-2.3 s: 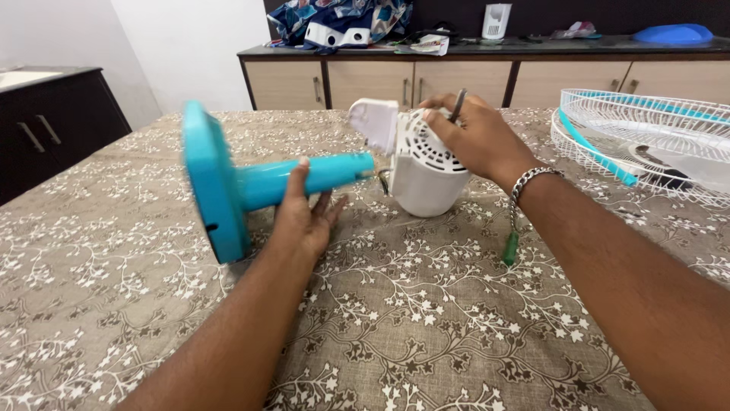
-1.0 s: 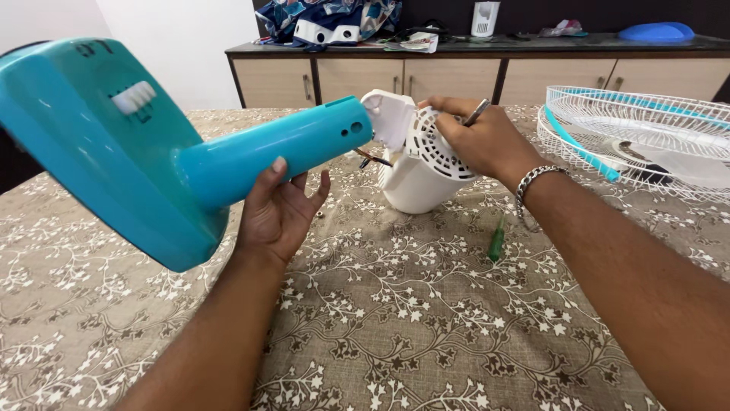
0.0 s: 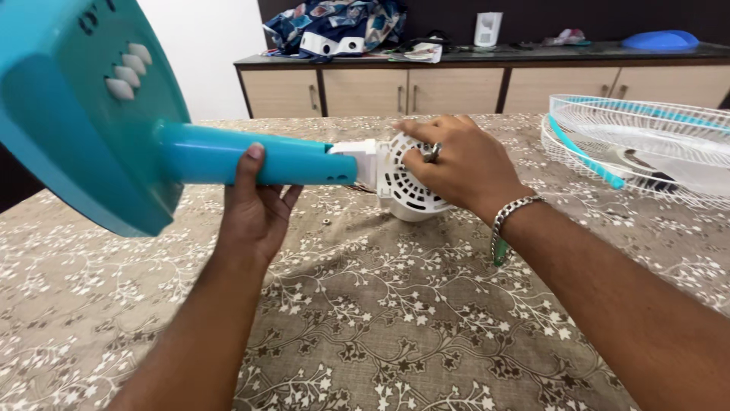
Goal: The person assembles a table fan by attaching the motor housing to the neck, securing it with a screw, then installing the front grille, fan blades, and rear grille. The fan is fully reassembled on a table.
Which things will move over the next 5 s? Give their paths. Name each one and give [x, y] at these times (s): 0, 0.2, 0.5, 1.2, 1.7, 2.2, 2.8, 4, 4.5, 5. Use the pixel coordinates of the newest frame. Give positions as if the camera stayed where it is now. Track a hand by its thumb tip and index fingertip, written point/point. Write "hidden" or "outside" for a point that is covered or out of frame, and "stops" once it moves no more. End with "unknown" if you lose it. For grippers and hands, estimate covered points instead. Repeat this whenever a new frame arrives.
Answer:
teal fan base with neck: [143, 137] [149, 155] [152, 189] [143, 187] [151, 193] [157, 190] [164, 194] [172, 171] stops
white fan motor housing: [411, 180] [407, 182] [404, 185] [411, 195] [415, 196] [418, 186] [423, 177] [410, 178] [406, 174] [400, 171]
left hand: [256, 153]/[254, 146] [252, 161]/[257, 154] [265, 162]/[262, 168] [291, 183]/[258, 174] [285, 184]/[267, 176] [239, 187]/[284, 173] [225, 174]/[267, 181] [388, 123]/[362, 144] [379, 119]/[363, 132] [354, 149]/[360, 126]
right hand: [414, 154]/[402, 129] [392, 167]/[395, 120] [389, 183]/[397, 120] [406, 214]/[409, 177] [407, 220]/[429, 205] [414, 189]/[428, 177] [446, 153]/[465, 164] [438, 156]/[418, 131] [431, 141]/[405, 128] [418, 137]/[396, 127]

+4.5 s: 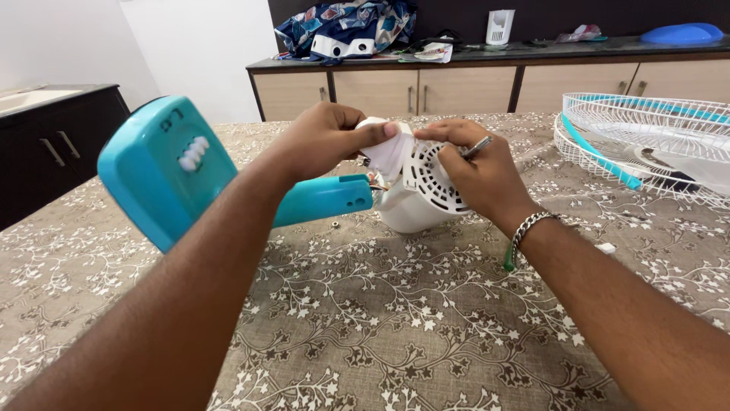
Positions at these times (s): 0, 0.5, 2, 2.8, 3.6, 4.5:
white fan motor housing: [420, 183] [415, 180] [418, 176] [429, 170] [431, 168] [429, 145]
left hand: [393, 130]/[377, 142] [369, 158]/[374, 137] [373, 139]/[357, 144] [343, 206]/[352, 220] [332, 230]/[322, 198] [483, 223]/[475, 216]
right hand: [445, 151]/[419, 138] [432, 146]/[410, 137] [412, 226]/[429, 145] [435, 197]/[458, 140] [437, 193]/[464, 143] [447, 198]/[457, 146]

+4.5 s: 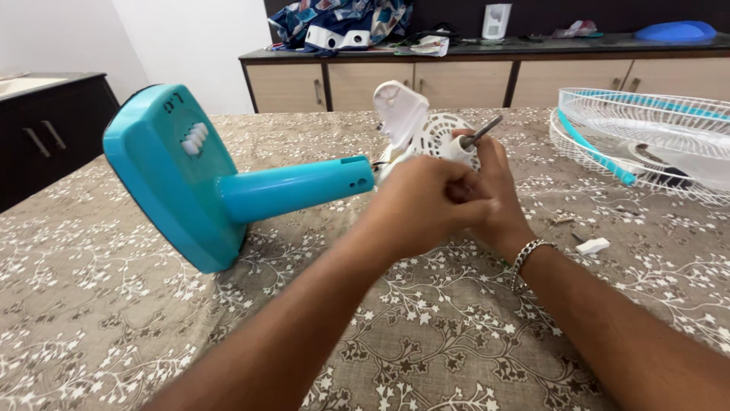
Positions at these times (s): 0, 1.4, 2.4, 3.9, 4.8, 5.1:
teal fan base with neck: [211, 185] [171, 182] [147, 171] [181, 195] [205, 172] [209, 169]
white fan motor housing: [428, 137] [423, 167] [427, 175] [426, 185] [409, 210] [399, 217]
left hand: [482, 217]/[474, 210] [272, 154]/[310, 152] [280, 167]/[307, 158] [273, 173]/[291, 175] [290, 168]/[301, 176] [295, 169]/[298, 173]
right hand: [445, 191]/[457, 139] [417, 208]/[439, 147] [414, 219]/[436, 159] [440, 148]/[481, 113] [411, 162]/[415, 156] [363, 170]/[367, 159]

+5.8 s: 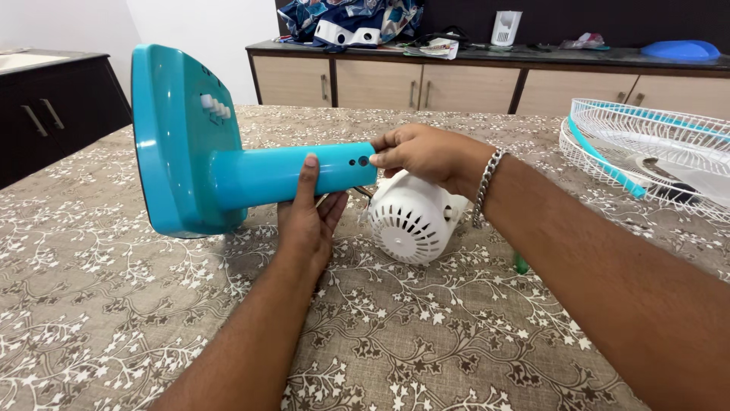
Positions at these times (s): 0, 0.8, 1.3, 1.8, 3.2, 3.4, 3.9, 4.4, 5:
teal fan base with neck: [222, 160] [222, 157] [211, 161] [213, 150] [174, 166] [175, 164] [160, 152] [170, 132] [173, 174]
white fan motor housing: [411, 217] [413, 217] [420, 206] [420, 209] [443, 186] [441, 189] [435, 190] [436, 189] [434, 196]
left hand: [311, 163]/[305, 168] [316, 163]/[302, 167] [311, 161]/[297, 166] [318, 162]/[300, 164] [294, 162]/[289, 156] [288, 161]/[290, 157] [286, 154]/[286, 146] [300, 137]/[288, 139] [292, 156]/[304, 149]
right hand: [370, 162]/[364, 161] [368, 164]/[361, 166] [454, 151]/[460, 202] [423, 165]/[457, 182] [452, 191]/[496, 151] [451, 191]/[478, 154] [447, 195]/[471, 154] [447, 191]/[466, 147] [443, 182]/[439, 128]

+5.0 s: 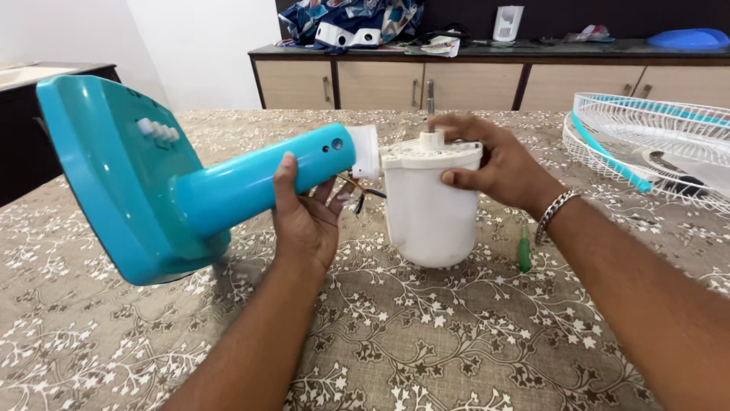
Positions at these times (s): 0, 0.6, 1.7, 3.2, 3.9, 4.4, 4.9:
teal fan base with neck: [171, 183] [173, 132] [182, 181] [172, 178] [175, 179] [168, 176] [169, 178]
white fan motor housing: [430, 196] [436, 201] [441, 213] [445, 219] stops
screw with white wing knob: [612, 256] [612, 256] [612, 256] [612, 256] [612, 256] [598, 248] [527, 110]
left hand: [287, 161]/[301, 154] [298, 137]/[306, 134] [315, 155]/[318, 150] stops
right hand: [439, 182]/[434, 128] [448, 191]/[439, 143] [453, 192]/[435, 148] [569, 229]/[565, 220] [603, 223]/[619, 243] [602, 254]/[590, 249] [544, 99]/[523, 104]

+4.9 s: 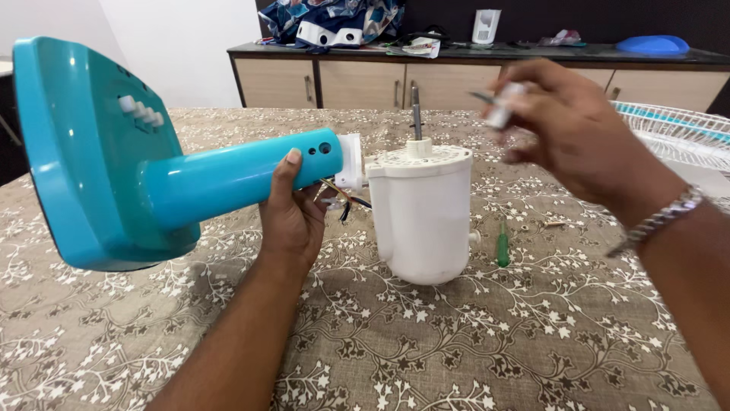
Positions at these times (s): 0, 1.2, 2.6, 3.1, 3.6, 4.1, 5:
teal fan base with neck: [143, 171] [137, 163] [134, 156] [135, 160] [140, 161] [137, 179] [141, 197]
screw with white wing knob: [501, 106] [315, 145] [309, 130] [314, 143] [311, 145] [317, 143] [321, 138]
right hand: [519, 97]/[499, 102] [293, 177]/[309, 117] [300, 130]/[306, 111] [310, 159]/[343, 142] [310, 149]/[318, 129] [337, 146]/[308, 125] [300, 151]/[321, 126]

